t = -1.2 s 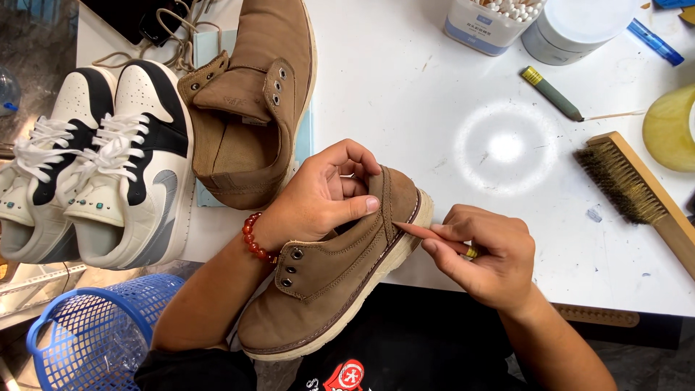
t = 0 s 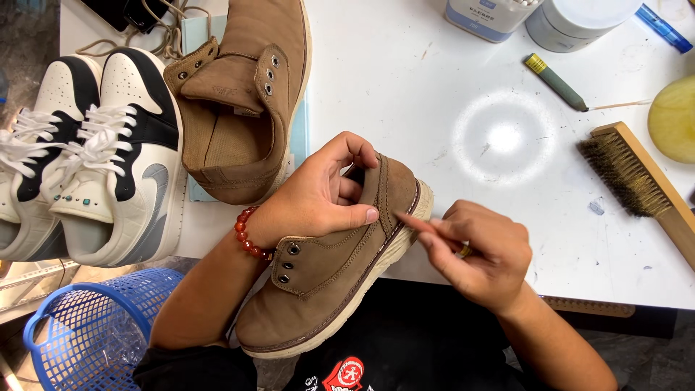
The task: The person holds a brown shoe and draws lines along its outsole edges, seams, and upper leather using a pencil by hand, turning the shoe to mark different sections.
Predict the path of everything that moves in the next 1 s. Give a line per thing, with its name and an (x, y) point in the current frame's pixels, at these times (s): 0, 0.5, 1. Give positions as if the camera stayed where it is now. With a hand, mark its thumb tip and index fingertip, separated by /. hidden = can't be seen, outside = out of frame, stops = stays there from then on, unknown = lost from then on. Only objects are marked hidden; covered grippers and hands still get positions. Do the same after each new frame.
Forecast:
brown leather shoe: (333, 265) (333, 265) (332, 298)
reddish-brown pencil: (431, 231) (446, 208) (447, 242)
left hand: (373, 214)/(376, 165) (374, 219)/(376, 169) (398, 251)/(391, 186)
right hand: (423, 231)/(436, 234) (437, 209)/(449, 214) (446, 243)/(438, 227)

